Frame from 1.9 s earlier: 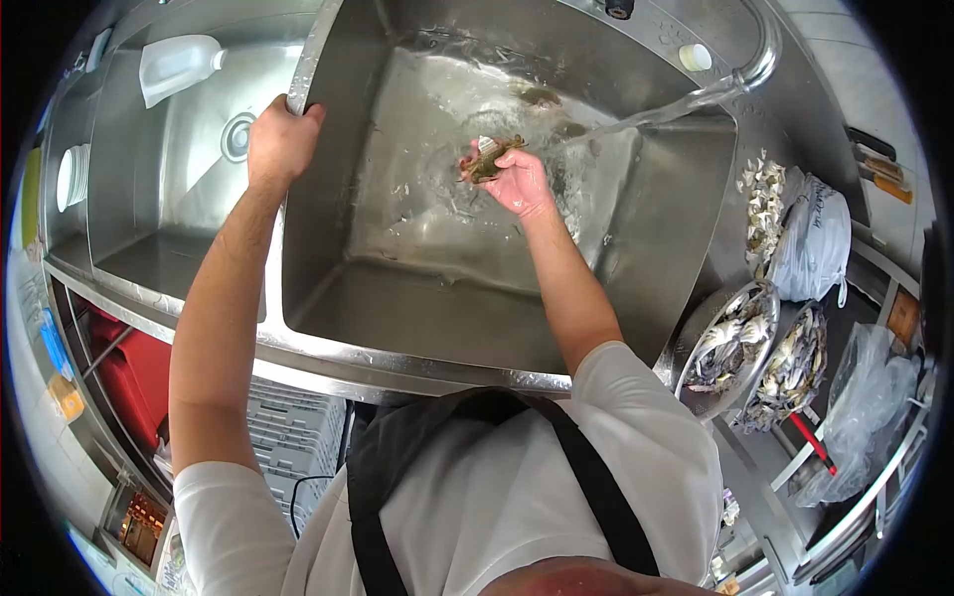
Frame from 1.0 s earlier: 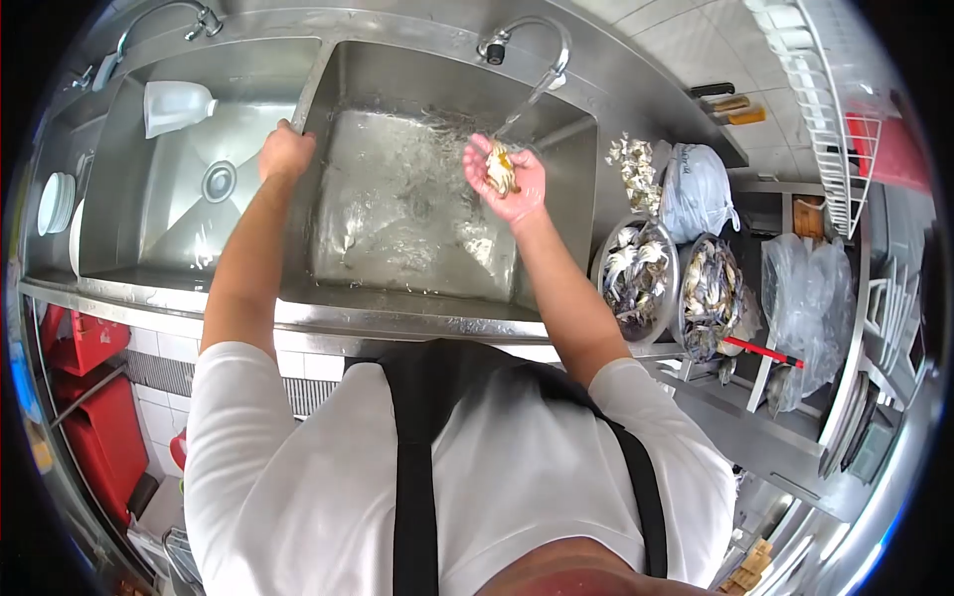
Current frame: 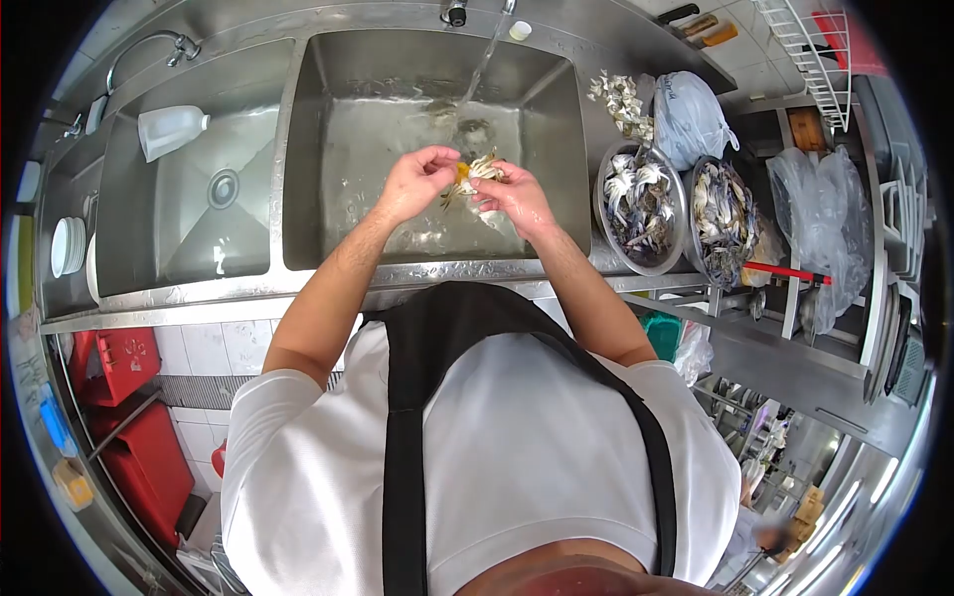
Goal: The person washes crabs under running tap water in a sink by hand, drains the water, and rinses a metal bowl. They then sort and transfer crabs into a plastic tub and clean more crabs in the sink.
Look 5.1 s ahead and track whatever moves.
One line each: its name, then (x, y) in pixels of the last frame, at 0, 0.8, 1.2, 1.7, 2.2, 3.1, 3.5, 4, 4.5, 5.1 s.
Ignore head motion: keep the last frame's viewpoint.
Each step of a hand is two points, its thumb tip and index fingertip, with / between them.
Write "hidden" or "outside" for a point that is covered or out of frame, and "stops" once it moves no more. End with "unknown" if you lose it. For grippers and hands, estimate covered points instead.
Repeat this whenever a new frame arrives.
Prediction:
brown crab with orange patch: (474, 176) (472, 179) (474, 179) (472, 109) (468, 65) (470, 73) (485, 62) (668, 202) stops
left hand: (456, 170)/(459, 159) (459, 172)/(460, 169) (447, 149)/(452, 151) (421, 144)/(427, 146) (409, 127)/(431, 129) (413, 141)/(430, 144) (396, 149)/(412, 151) (425, 140)/(433, 144) (515, 40)/(512, 48) (387, 172)/(387, 175)
right hand: (475, 180)/(475, 175) (468, 183)/(470, 180) (483, 168)/(481, 172) (477, 98)/(478, 101) (471, 57)/(477, 62) (474, 67)/(479, 70) (492, 56)/(490, 56) (702, 188)/(709, 195) (484, 202)/(486, 197) (467, 168)/(468, 164)

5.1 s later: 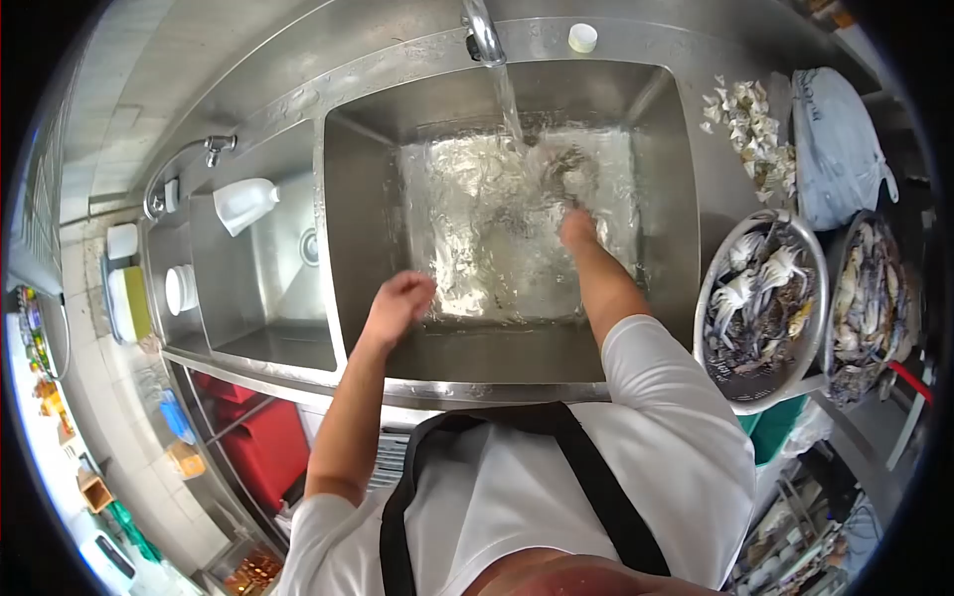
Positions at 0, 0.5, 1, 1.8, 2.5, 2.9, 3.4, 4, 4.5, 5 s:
slender blue and white crab: hidden (562, 260) (531, 285) (525, 293) (533, 297) (577, 293) (571, 278) (495, 124) (530, 106) (531, 91)
left hand: (429, 285)/(432, 285) (441, 299)/(446, 300) (503, 331)/(504, 316) (479, 322)/(487, 313) (486, 314)/(493, 312) (550, 277)/(549, 279) (597, 115)/(600, 114) (394, 233)/(408, 224) (360, 303)/(368, 296) (357, 316)/(372, 303)
right hand: (567, 216)/(569, 208) (557, 253)/(556, 246) (535, 328)/(528, 303) (511, 348)/(510, 325) (516, 338)/(517, 320) (572, 307)/(576, 301) (573, 281)/(569, 278) (470, 137)/(484, 136) (485, 129)/(504, 122) (491, 125)/(507, 108)

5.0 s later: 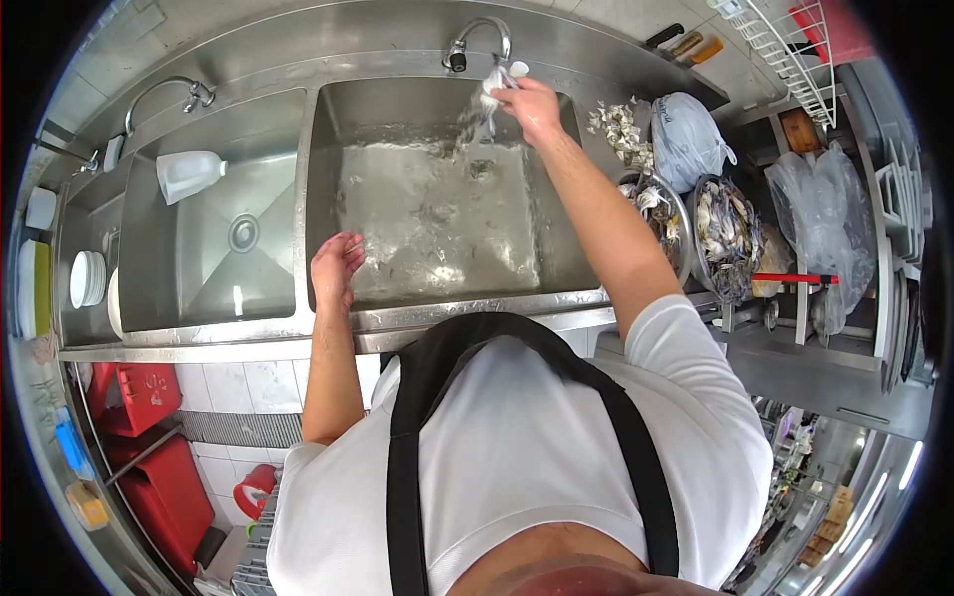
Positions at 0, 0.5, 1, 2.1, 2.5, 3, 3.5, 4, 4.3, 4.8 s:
slender blue and white crab: (493, 92) (703, 205) (646, 194) stops
white crab with spread blue legs: hidden hidden hidden hidden (490, 254) (496, 207) (496, 215) (532, 228) (497, 181) (460, 96)
left hand: (341, 237)/(351, 232) (335, 217)/(341, 214) (313, 183)/(285, 176) (318, 183)/(303, 192) (315, 186)/(299, 192) (411, 200)/(410, 200) (465, 204)/(460, 201) (458, 149)/(451, 147) (524, 87)/(518, 90) (428, 111)/(432, 113)
right hand: (493, 93)/(498, 89) (697, 203)/(704, 204) (621, 229)/(622, 219) (484, 235)/(486, 229) (484, 251)/(489, 249) (511, 213)/(509, 207) (506, 227)/(508, 214) (539, 231)/(541, 226) (506, 175)/(505, 175) (465, 99)/(467, 95)

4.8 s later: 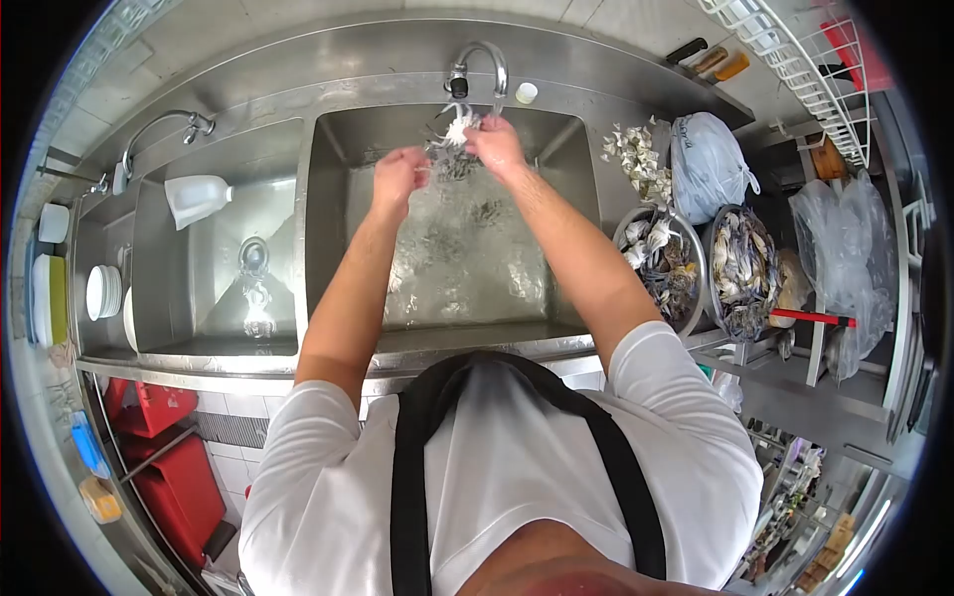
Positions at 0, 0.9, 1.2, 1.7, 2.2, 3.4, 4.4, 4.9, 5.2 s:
white crab with spread blue legs: (459, 130) (500, 246) (499, 247) (492, 256) (496, 263) (490, 225) (488, 162) (479, 159) (475, 158)
left hand: (422, 152)/(427, 152) (487, 258)/(489, 250) (490, 259)/(489, 252) (469, 246)/(473, 246) (478, 255)/(482, 253) (516, 122)/(519, 119) (386, 253)/(388, 253) (384, 259)/(386, 258) (382, 260)/(384, 260)
right hand: (464, 133)/(467, 128) (510, 253)/(512, 243) (504, 253)/(506, 245) (503, 259)/(505, 251) (497, 268)/(503, 259) (484, 224)/(487, 218) (487, 137)/(488, 141) (474, 137)/(476, 137) (472, 133)/(474, 134)

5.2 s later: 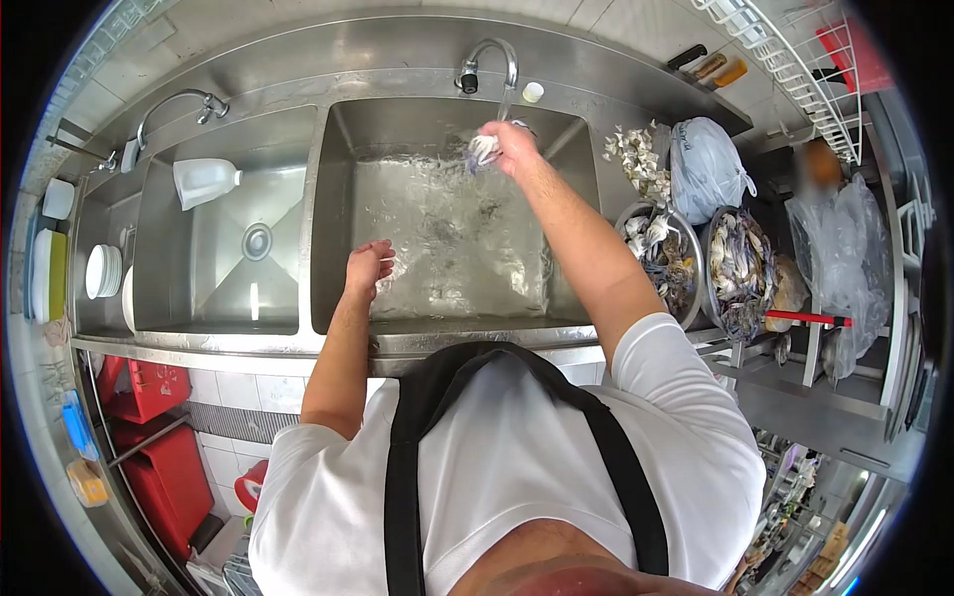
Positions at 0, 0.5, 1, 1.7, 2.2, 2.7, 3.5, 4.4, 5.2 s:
white crab with spread blue legs: (483, 149) (486, 146) (486, 139) (701, 222) (657, 229) stops
small brown crab with pale belly: hidden hidden hidden hidden hidden hidden (480, 233) (499, 251) (502, 205)
left hand: (387, 244)/(389, 244) (392, 249)/(394, 250) (390, 253)/(393, 253) (397, 247)/(399, 248) (313, 186)/(287, 170) (321, 203)/(301, 196) (439, 223)/(439, 199) (489, 234)/(487, 232) (499, 144)/(497, 150)
right hand: (481, 124)/(483, 126) (483, 120)/(483, 121) (482, 110)/(483, 111) (690, 221)/(706, 216) (584, 244)/(584, 236) (479, 219)/(488, 220) (496, 239)/(474, 217) (496, 250)/(492, 243) (500, 206)/(497, 200)

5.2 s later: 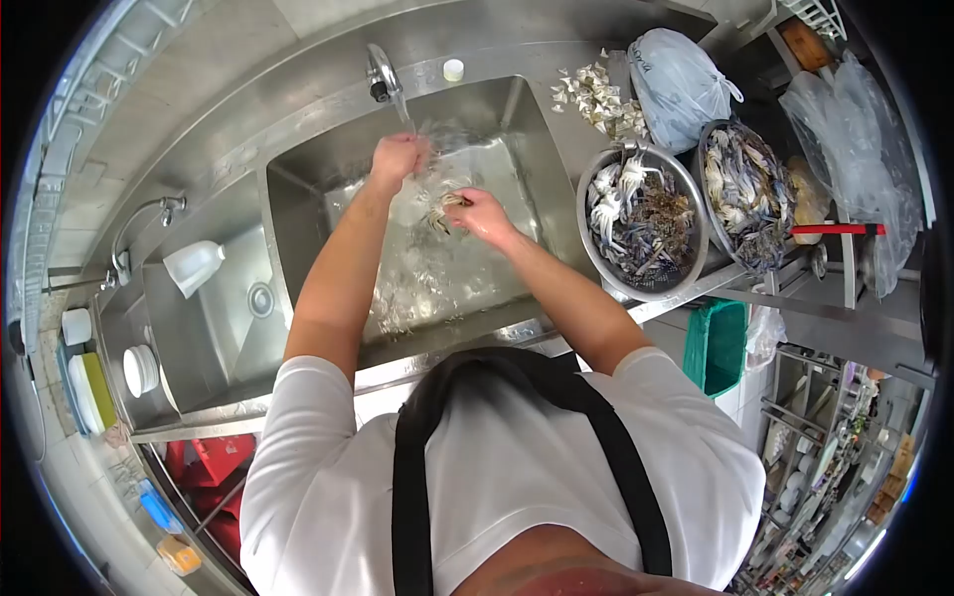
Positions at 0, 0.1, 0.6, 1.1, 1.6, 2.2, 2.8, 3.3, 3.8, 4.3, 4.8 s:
small brown crab with pale belly: (447, 207) (437, 193) (420, 166) (417, 178) (413, 191) (419, 142) (645, 198) hidden hidden hidden hidden
brown crab with striped legs: (432, 168) (432, 168) (432, 168) (432, 168) (432, 168) (432, 168) (432, 168) (432, 168) (447, 181) (438, 241) (453, 302)
left hand: (425, 144)/(425, 150) (430, 121)/(431, 129) (430, 121)/(430, 116) (539, 89)/(537, 89) (425, 110)/(430, 112) (344, 265)/(351, 264) (287, 244)/(260, 239) (288, 255)/(262, 244) (290, 253)/(262, 246) (293, 252)/(262, 241) (445, 318)/(443, 309)
right hand: (444, 209)/(442, 202) (438, 189)/(435, 183) (414, 156)/(411, 148) (412, 195)/(405, 184) (412, 164)/(413, 167) (425, 139)/(426, 129) (494, 260)/(495, 247) (446, 216)/(445, 205) (451, 192)/(440, 177) (430, 232)/(425, 230) (448, 280)/(439, 288)

